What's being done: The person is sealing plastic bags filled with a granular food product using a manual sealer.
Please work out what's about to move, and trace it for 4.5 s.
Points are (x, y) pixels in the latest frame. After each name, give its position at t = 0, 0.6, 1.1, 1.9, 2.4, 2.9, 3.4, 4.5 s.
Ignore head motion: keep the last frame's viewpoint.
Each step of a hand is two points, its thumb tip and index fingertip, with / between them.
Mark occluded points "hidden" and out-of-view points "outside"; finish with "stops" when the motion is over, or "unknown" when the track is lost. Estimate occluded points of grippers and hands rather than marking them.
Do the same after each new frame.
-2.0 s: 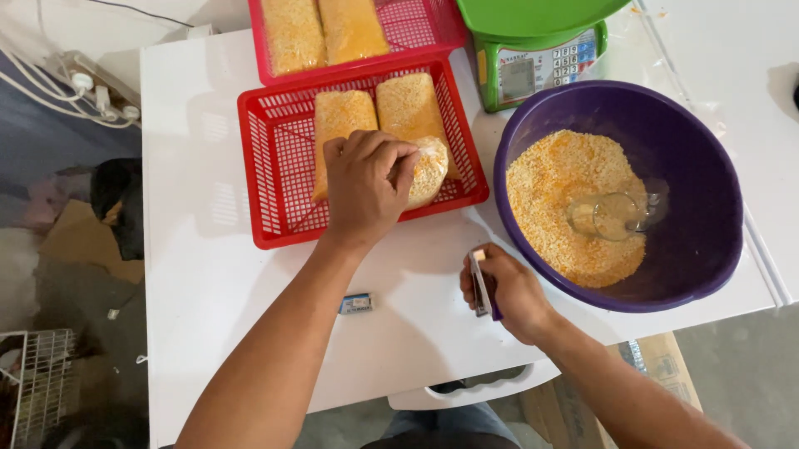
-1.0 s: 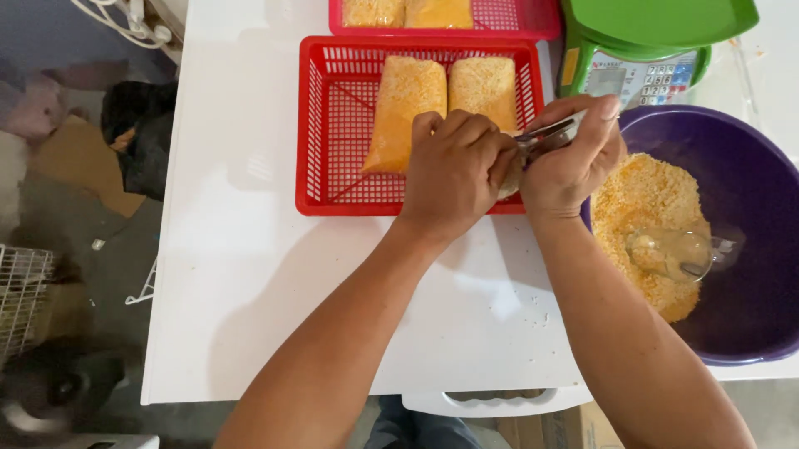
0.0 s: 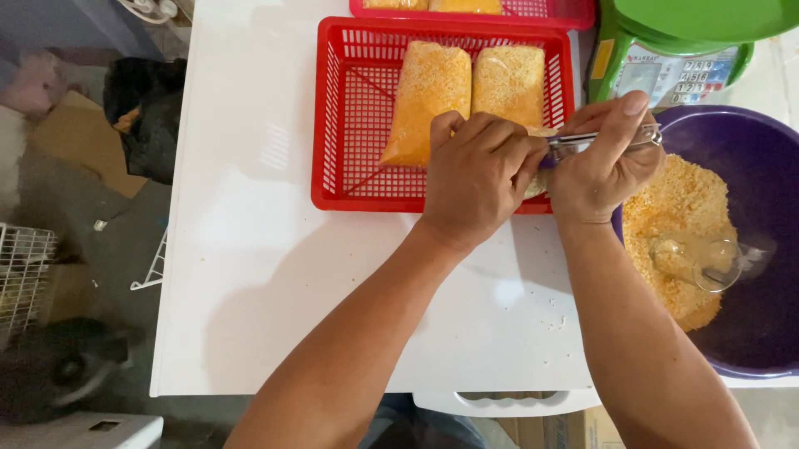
purple and metal stapler: (597, 142) (589, 146) (594, 150) (583, 157) (566, 161) (563, 159) (556, 159) (554, 163)
left hand: (544, 152)/(537, 150) (536, 156)/(538, 154) (533, 153)/(526, 151) (497, 155)/(490, 155) (508, 173)/(510, 167) (503, 162)/(485, 167) (524, 159)/(521, 148) (528, 170)/(529, 164)
right hand: (642, 100)/(582, 134) (607, 99)/(571, 125) (555, 154)/(553, 140) (568, 162)/(570, 150) (543, 173)/(552, 160) stops

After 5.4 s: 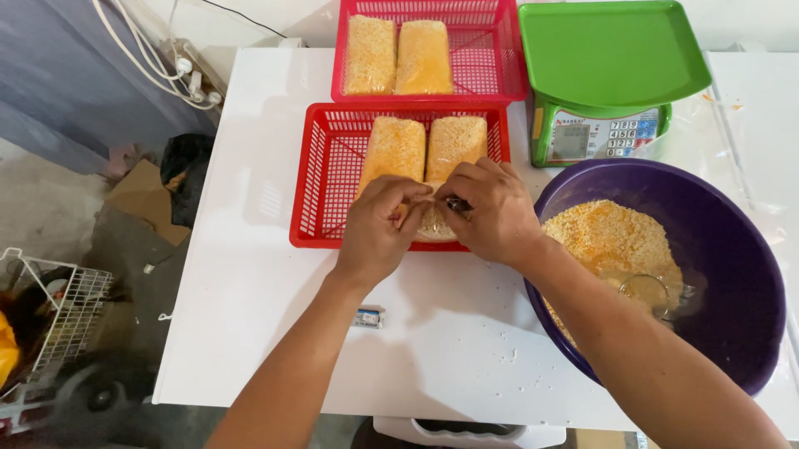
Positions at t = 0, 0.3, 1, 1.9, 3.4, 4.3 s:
purple and metal stapler: (457, 203) (455, 203) (466, 191) (447, 195) (493, 190) (472, 187)
left hand: (425, 205)/(423, 189) (424, 207)/(422, 197) (424, 205)/(420, 201) (421, 202)/(418, 207) (420, 206)/(416, 202) (437, 205)/(433, 198)
right hand: (442, 207)/(445, 200) (445, 208)/(444, 202) (482, 153)/(460, 179) (452, 158)/(446, 188) (537, 152)/(494, 181) (480, 144)/(466, 183)

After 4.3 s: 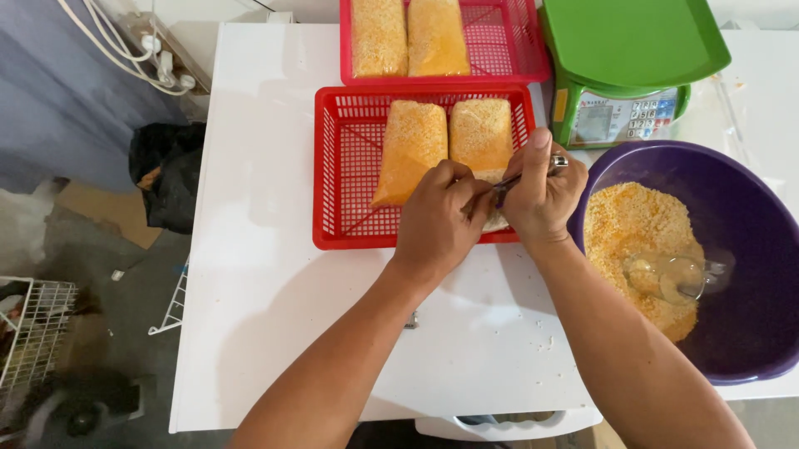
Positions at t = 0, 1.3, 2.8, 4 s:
clear plastic bag of yellow crumbs: (494, 212) (479, 179) (471, 196) (360, 148)
purple and metal stapler: (527, 176) (533, 191) hidden (463, 196)
left hand: (489, 196)/(485, 188) (470, 117)/(469, 130) (474, 186)/(455, 186) (372, 183)/(336, 147)
right hand: (542, 131)/(516, 172) (494, 189)/(490, 202) (503, 126)/(475, 147) (454, 196)/(467, 191)

